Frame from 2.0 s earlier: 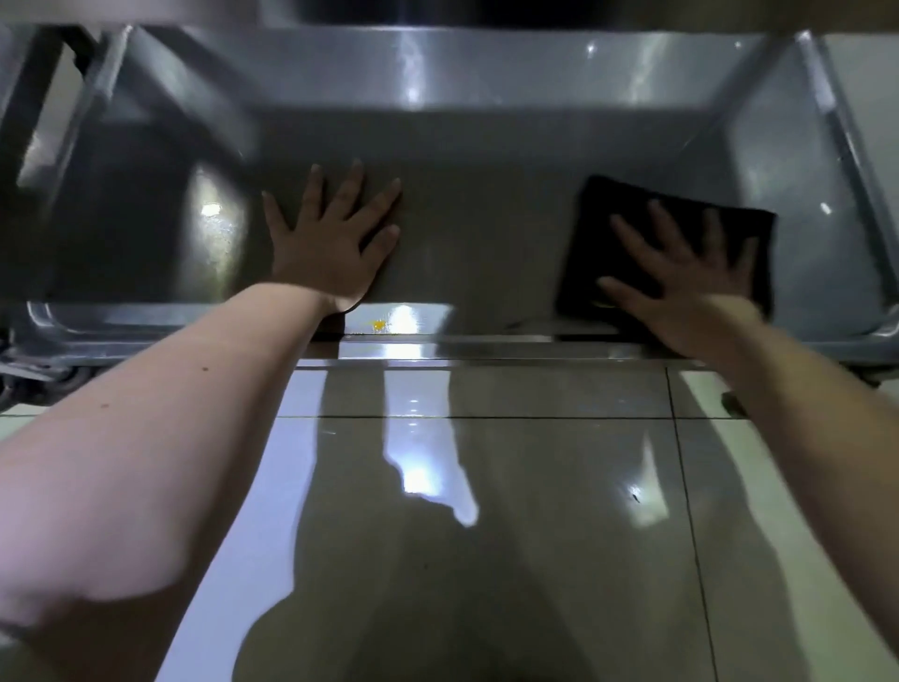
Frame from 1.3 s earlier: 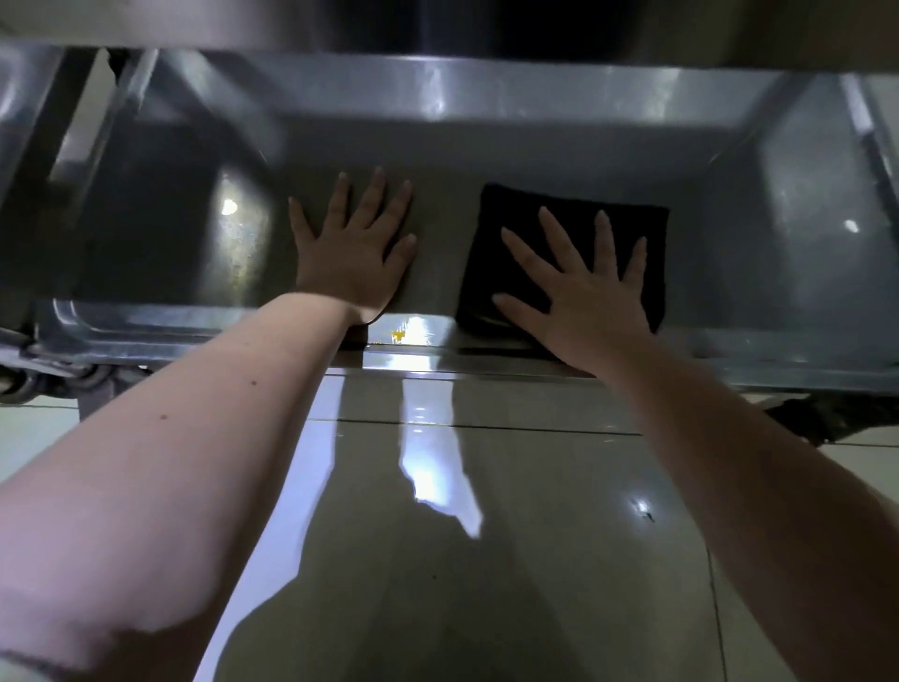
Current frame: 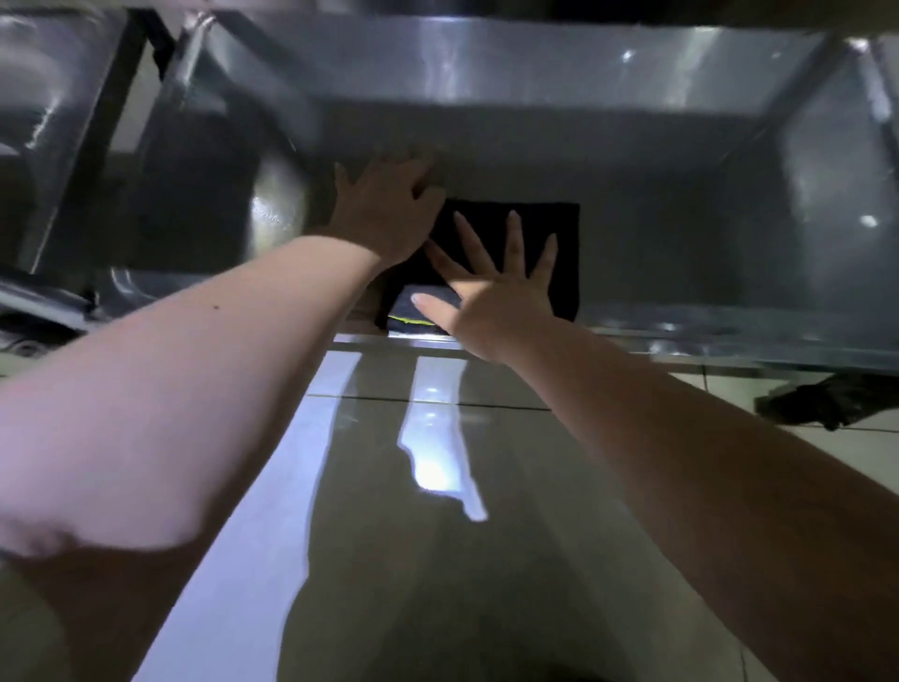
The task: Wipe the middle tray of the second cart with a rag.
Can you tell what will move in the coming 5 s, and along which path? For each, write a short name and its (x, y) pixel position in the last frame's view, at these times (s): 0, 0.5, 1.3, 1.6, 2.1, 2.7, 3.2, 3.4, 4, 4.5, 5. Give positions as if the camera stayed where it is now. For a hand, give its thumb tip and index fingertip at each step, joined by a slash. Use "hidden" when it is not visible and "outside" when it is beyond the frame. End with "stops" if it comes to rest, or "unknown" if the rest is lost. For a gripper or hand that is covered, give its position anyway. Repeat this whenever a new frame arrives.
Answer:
black folded rag: (489, 269) (421, 243) (448, 269) (258, 251) (330, 269) (234, 283) (296, 178) (318, 192) (170, 286) (365, 184) (343, 263)
left hand: (435, 189)/(434, 151) (502, 245)/(478, 189) (531, 294)/(517, 230) (356, 261)/(323, 205) (410, 291)/(386, 229) (324, 290)/(292, 231) (378, 184)/(352, 134) (385, 211)/(371, 159) (259, 305)/(238, 243) (443, 194)/(421, 140) (412, 298)/(402, 229)
right hand: (415, 297)/(423, 239) (546, 269)/(555, 219) (541, 279)/(549, 227) (534, 282)/(544, 227) (535, 280)/(543, 228) (394, 254)/(399, 207) (396, 253)/(401, 206) (401, 258)/(410, 208) (398, 261)/(401, 207) (490, 251)/(510, 194) (486, 238)/(506, 183)

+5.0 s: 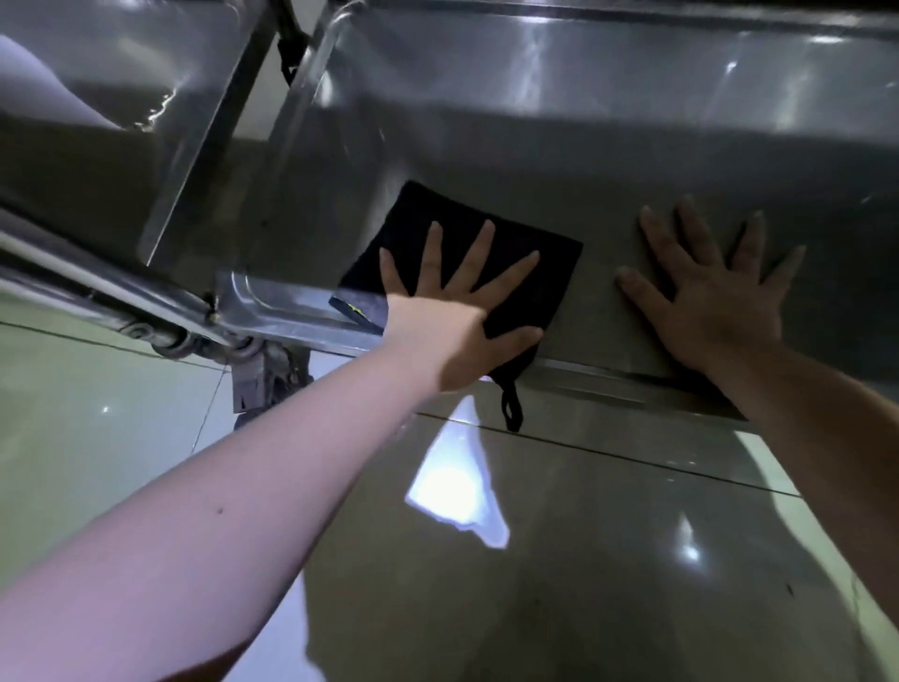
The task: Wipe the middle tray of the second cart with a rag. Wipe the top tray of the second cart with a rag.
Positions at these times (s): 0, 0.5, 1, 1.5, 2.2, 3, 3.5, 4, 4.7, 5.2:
black folded rag: (461, 281) (472, 279) (406, 271) (710, 220) (857, 366) outside hidden hidden hidden hidden
left hand: (533, 329)/(530, 251) (565, 326)/(544, 244) (495, 301)/(462, 230) (834, 247)/(789, 177) outside (810, 387)/(860, 364) unknown
right hand: (623, 270)/(650, 209) (619, 268)/(644, 210) outside outside outside outside unknown

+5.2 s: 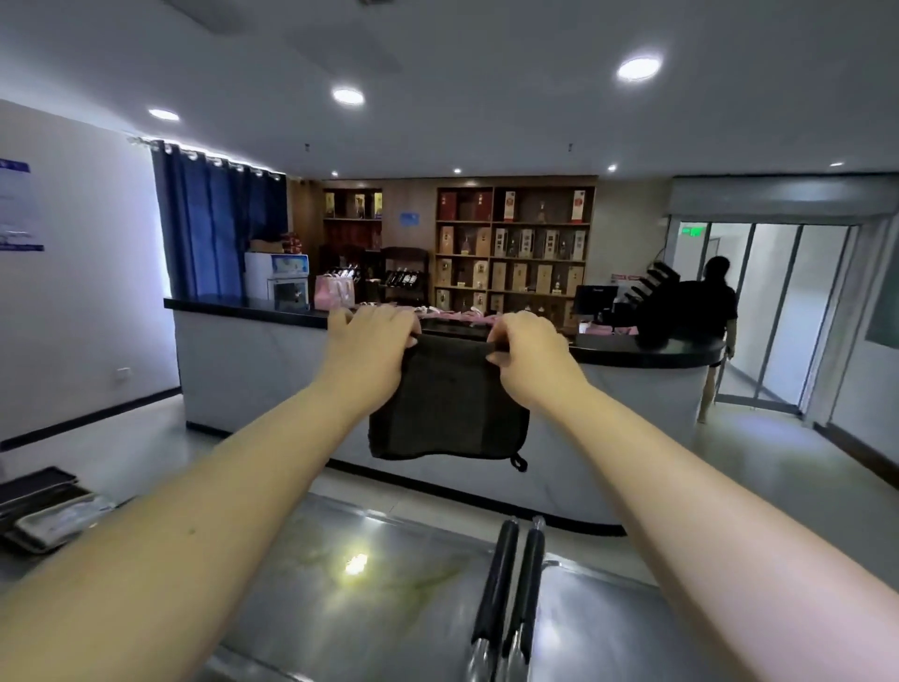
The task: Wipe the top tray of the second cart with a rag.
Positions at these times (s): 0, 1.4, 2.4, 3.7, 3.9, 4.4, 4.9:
black folded rag: (451, 391) (355, 499) (389, 658) (428, 556) (390, 638) (425, 545) (455, 596)
left hand: (408, 329)/(416, 326) (337, 482)/(344, 491) (367, 582)/(381, 565) (368, 582)/(378, 559) (368, 582)/(378, 561) (370, 579)/(380, 558) (376, 580)/(386, 559)
right hand: (488, 355)/(485, 344) (378, 512)/(379, 504) (373, 644)/(402, 621) (407, 552)/(427, 537) (363, 637)/(389, 615) (404, 539)/(424, 526) (433, 593)/(456, 577)

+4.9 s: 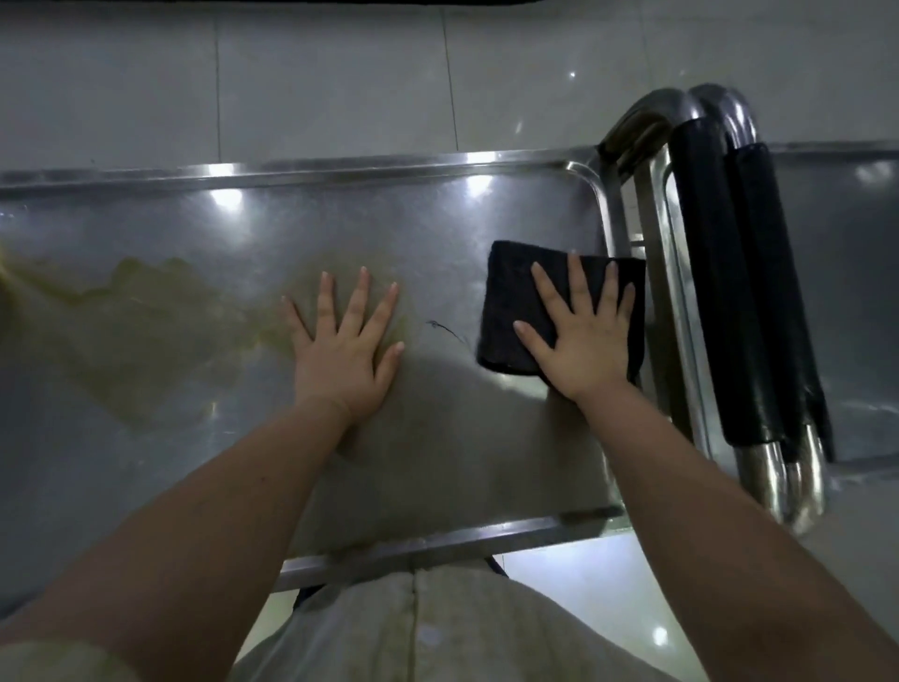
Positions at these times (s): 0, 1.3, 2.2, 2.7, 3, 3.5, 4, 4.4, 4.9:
black folded rag: (563, 312) (605, 464) (527, 475) (553, 462) (421, 453) (540, 373) (456, 348) (426, 302) (574, 275)
left hand: (399, 339)/(388, 286) (303, 369)/(302, 318) (298, 365)/(300, 315) (298, 366)/(300, 315) (290, 364)/(294, 314) (298, 364)/(300, 314) (296, 361)/(293, 307) (294, 359)/(260, 298) (303, 357)/(261, 298)
right hand: (520, 320)/(542, 268) (561, 468)/(580, 410) (476, 489)/(499, 422) (515, 468)/(540, 407) (366, 465)/(395, 395) (489, 364)/(518, 312) (404, 350)/(423, 289) (366, 295)/(398, 243) (525, 256)/(564, 220)

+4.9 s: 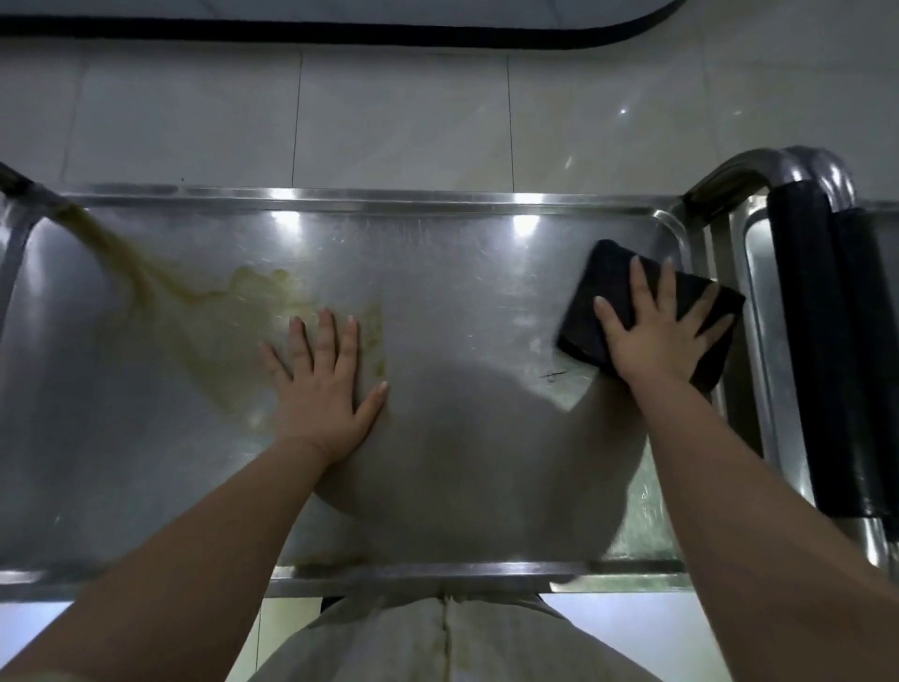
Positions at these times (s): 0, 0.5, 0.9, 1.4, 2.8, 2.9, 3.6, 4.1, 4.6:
black folded rag: (650, 321) (471, 266) (601, 258) (553, 237) (410, 334) (354, 352) (347, 421) (474, 513) (541, 527)
left hand: (381, 380)/(347, 321) (378, 377)/(341, 319) (382, 378)/(345, 319) (383, 377)/(341, 318) (268, 392)/(261, 338) (266, 392)/(259, 338) (271, 389)/(269, 338) (287, 395)/(274, 337) (285, 394)/(276, 337)
right hand: (602, 299)/(642, 265) (418, 269)/(436, 219) (550, 230)/(596, 207) (503, 240)/(529, 190) (350, 331)/(386, 280) (292, 364)/(318, 305) (289, 429)/(320, 370) (422, 505)/(459, 442) (493, 518)/(535, 456)

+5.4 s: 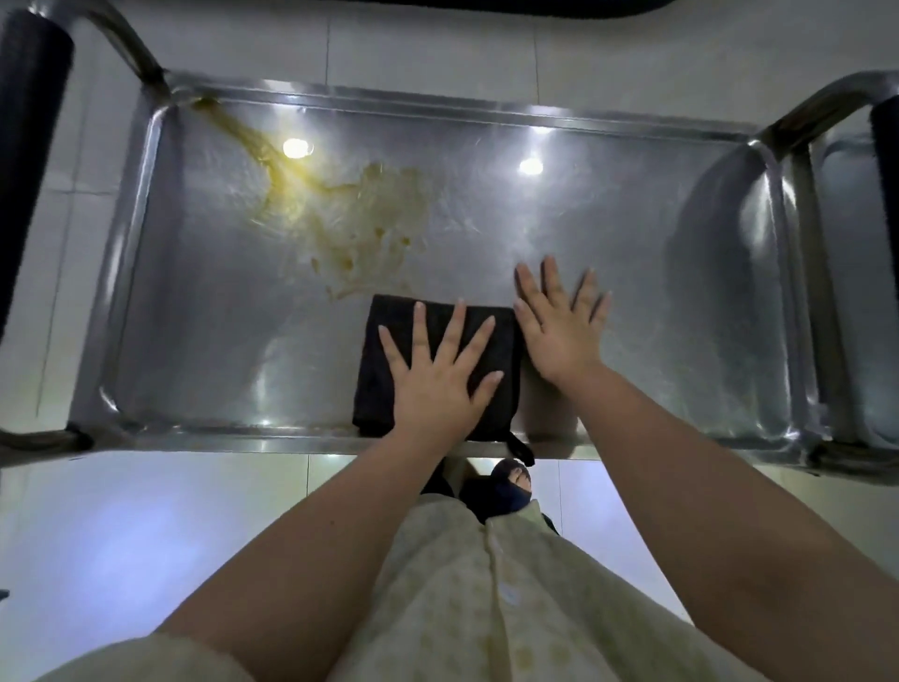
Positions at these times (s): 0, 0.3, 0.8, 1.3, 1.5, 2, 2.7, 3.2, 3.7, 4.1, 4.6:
black folded rag: (438, 370) (406, 257) (412, 391) (406, 292) (424, 167) (425, 311) (266, 145) (375, 174) (359, 248) (301, 207) (298, 138)
left hand: (496, 370)/(486, 318) (462, 256)/(443, 210) (472, 394)/(453, 340) (464, 300)/(451, 247) (479, 171)/(466, 127) (478, 330)/(476, 279) (319, 152)/(310, 115) (428, 182)/(421, 137) (417, 257)/(406, 208) (358, 205)/(342, 160) (353, 139)/(337, 93)
right hand: (517, 300)/(526, 263) (516, 303)/(523, 265) (509, 315)/(520, 270) (509, 232)/(520, 195) (511, 231)/(523, 193) (513, 231)/(525, 193) (510, 228)/(526, 187) (513, 230)/(527, 188) (451, 230)/(464, 189) (449, 234)/(461, 191) (454, 224)/(470, 184)

